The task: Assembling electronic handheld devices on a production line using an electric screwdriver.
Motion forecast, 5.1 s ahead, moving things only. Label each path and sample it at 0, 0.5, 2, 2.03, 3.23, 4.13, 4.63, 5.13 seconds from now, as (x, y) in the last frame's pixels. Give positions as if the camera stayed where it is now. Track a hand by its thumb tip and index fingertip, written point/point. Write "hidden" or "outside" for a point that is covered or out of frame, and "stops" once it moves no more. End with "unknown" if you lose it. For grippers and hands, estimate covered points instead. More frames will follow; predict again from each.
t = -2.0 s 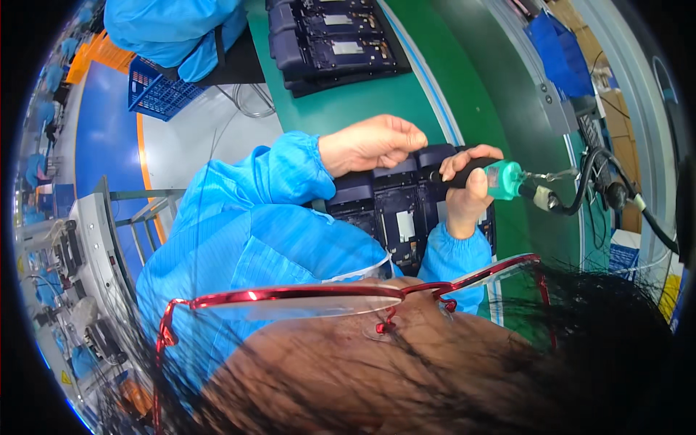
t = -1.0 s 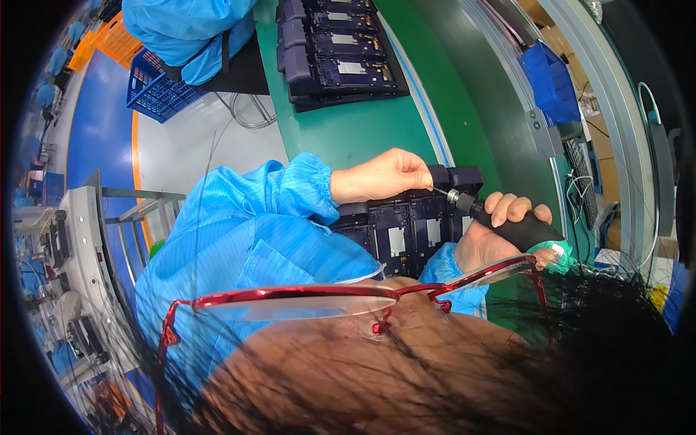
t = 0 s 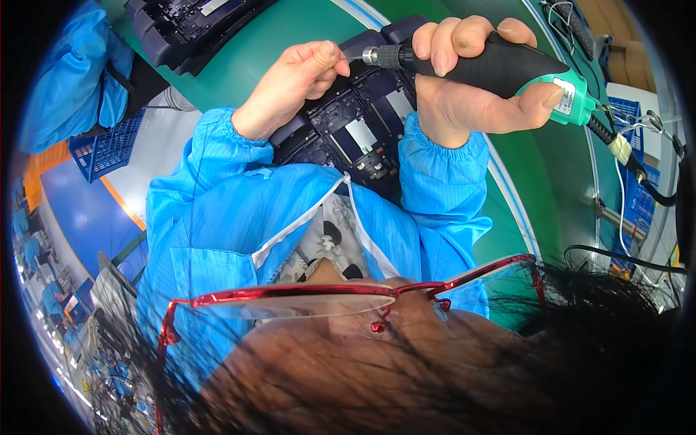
black and green electric screwdriver: (495, 70) (502, 74) (367, 73) (365, 73) (343, 93) (409, 91) (362, 87) (345, 99)
left hand: (332, 42)/(342, 72) (328, 44)/(340, 72) (256, 62)/(265, 61) (255, 64)/(264, 64) (267, 69)/(279, 74) (252, 72)/(282, 93) (252, 74)/(285, 91) (256, 74)/(285, 96)
right hand: (565, 119)/(515, 32) (584, 119)/(537, 30) (368, 76)/(352, 39) (365, 76)/(351, 39) (325, 104)/(327, 67) (501, 125)/(440, 36) (457, 113)/(371, 31) (437, 144)/(360, 41)

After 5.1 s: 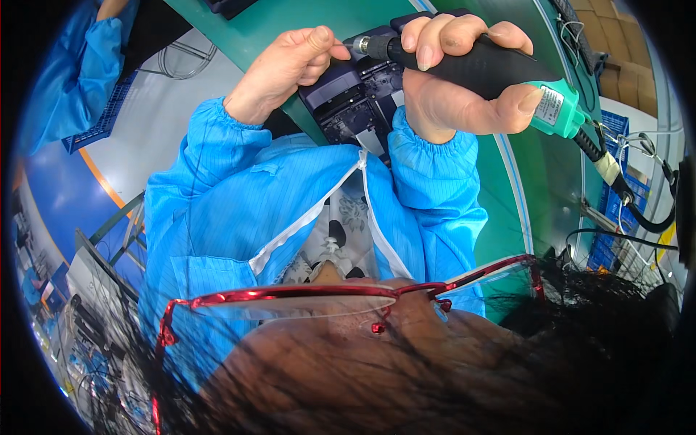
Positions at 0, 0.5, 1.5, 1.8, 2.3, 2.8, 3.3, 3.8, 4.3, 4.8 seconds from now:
black and green electric screwdriver: (481, 70) (495, 83) (428, 134) (408, 99) (400, 90) (410, 73) (647, 245) hidden hidden hidden
black tray of four handheld devices: (381, 98) (381, 98) (381, 98) (381, 98) (381, 98) (381, 98) (381, 98) (381, 98) (418, 99) (444, 113)
left hand: (328, 25)/(345, 56) (332, 24)/(345, 59) (323, 74)/(310, 77) (338, 68)/(319, 76) (344, 65)/(317, 75) (343, 65)/(321, 69) (322, 45)/(305, 49) (318, 29)/(307, 25) (367, 85)/(363, 74) (377, 90)/(372, 84)
right hand: (547, 124)/(513, 34) (546, 137)/(515, 39) (472, 128)/(435, 73) (421, 88)/(405, 50) (420, 85)/(393, 49) (366, 72)/(376, 43) (651, 289)/(666, 227) (653, 120)/(664, 162) (431, 129)/(465, 105) (465, 70)/(471, 55)

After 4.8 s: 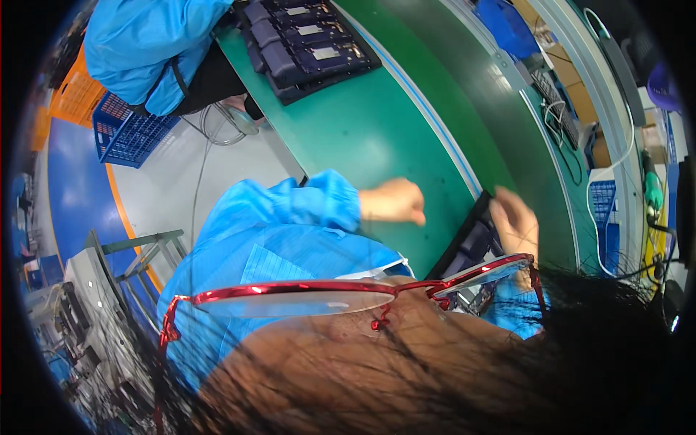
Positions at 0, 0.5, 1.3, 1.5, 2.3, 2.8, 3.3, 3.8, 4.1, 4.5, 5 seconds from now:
black tray of four handheld devices: (478, 252) (497, 243) (497, 243) (497, 243) hidden hidden hidden hidden hidden hidden hidden
black tray of eight handheld devices: (307, 43) (309, 40) (372, 113) (382, 142) (375, 144) (384, 158) (387, 156) (377, 157) (374, 160) (372, 159) (371, 155)
left hand: (415, 221)/(410, 214) (291, 110)/(271, 100) (305, 177)/(305, 157) (311, 196)/(315, 167) (323, 201)/(327, 191) (312, 198)/(320, 188) (329, 223)/(338, 211) (325, 224)/(335, 205) (318, 211)/(333, 215) (315, 189)/(322, 197) (290, 160)/(298, 160)
right hand: (490, 209)/(495, 193) (361, 49)/(381, 60) (407, 178)/(424, 191) (409, 217)/(423, 230) (412, 202)/(412, 213) (433, 227)/(432, 231) (431, 236)/(435, 246) (440, 80)/(436, 88) (442, 81)/(428, 88) (442, 88)/(432, 93) (458, 99)/(451, 107)

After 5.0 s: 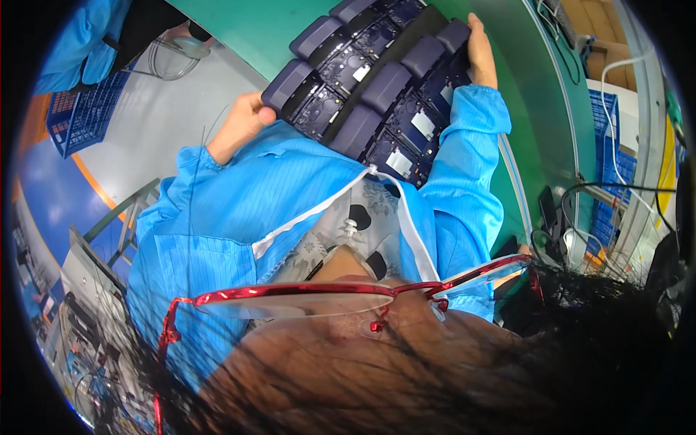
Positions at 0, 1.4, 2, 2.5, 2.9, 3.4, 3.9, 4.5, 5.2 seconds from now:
black and green electric screwdriver: hidden (646, 99) (657, 112) (591, 185) (503, 155) (495, 160) (547, 132) (518, 103) (512, 96)
black tray of eight handheld devices: (372, 87) (390, 80) stops
left hand: (277, 114)/(281, 101) (221, 56)/(228, 47) (218, 57)/(231, 52) (217, 74)/(228, 66) (226, 40)/(237, 51) outside (441, 21)/(439, 32) (441, 27)/(437, 46) (436, 27)/(435, 47)

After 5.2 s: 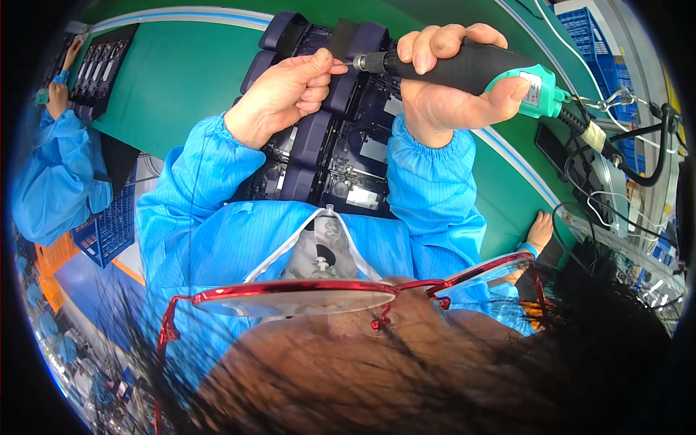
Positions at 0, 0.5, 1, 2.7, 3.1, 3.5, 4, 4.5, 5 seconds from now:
black and green electric screwdriver: (474, 70) (471, 59) (476, 71) (449, 47) (450, 46) (469, 67) (466, 69) (462, 69) (456, 63)
left hand: (326, 50)/(342, 70) (317, 49)/(326, 56) (298, 44)/(306, 40) (317, 38)/(331, 54) (311, 40)/(325, 61) (318, 44)/(332, 70) (323, 48)/(334, 70) stops
right hand: (534, 106)/(480, 34) (461, 45)/(441, 22) (497, 45)/(481, 33) (428, 28)/(431, 10) (450, 42)/(440, 18) (535, 115)/(480, 31) (526, 114)/(473, 33) (521, 107)/(469, 32) (520, 103)/(462, 29)

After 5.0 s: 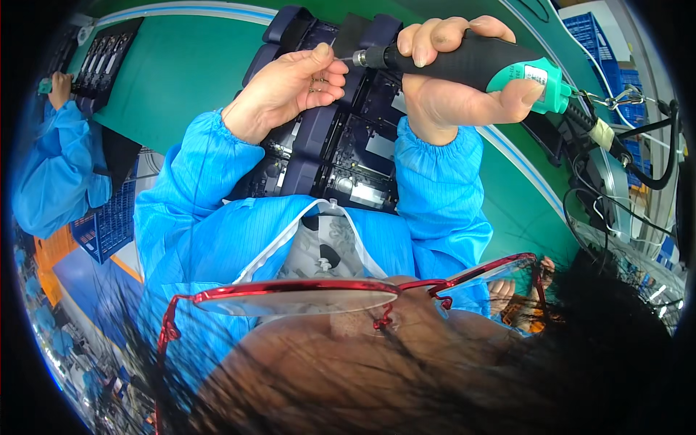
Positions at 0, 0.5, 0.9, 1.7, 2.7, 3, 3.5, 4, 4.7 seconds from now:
black and green electric screwdriver: (476, 65) (477, 69) (479, 69) (486, 73) (481, 71) (498, 73) (500, 57) (508, 60) (459, 56)
handful of tiny screws: (319, 84) (318, 86) (319, 83) (318, 88) (318, 84) (322, 81) (311, 77) (304, 48) (301, 60)
left hand: (328, 45)/(342, 70) (329, 47)/(342, 74) (330, 46)/(344, 73) (331, 53)/(341, 71) (333, 52)/(340, 71) (335, 46)/(343, 65) (332, 38)/(341, 63) (302, 31)/(316, 27) (298, 32)/(311, 34)
right hand: (543, 112)/(484, 28) (545, 123)/(484, 32) (548, 125)/(489, 33) (550, 130)/(490, 36) (548, 118)/(486, 32) (600, 116)/(532, 13) (603, 124)/(531, 7) (568, 74)/(497, 18) (472, 49)/(433, 22)

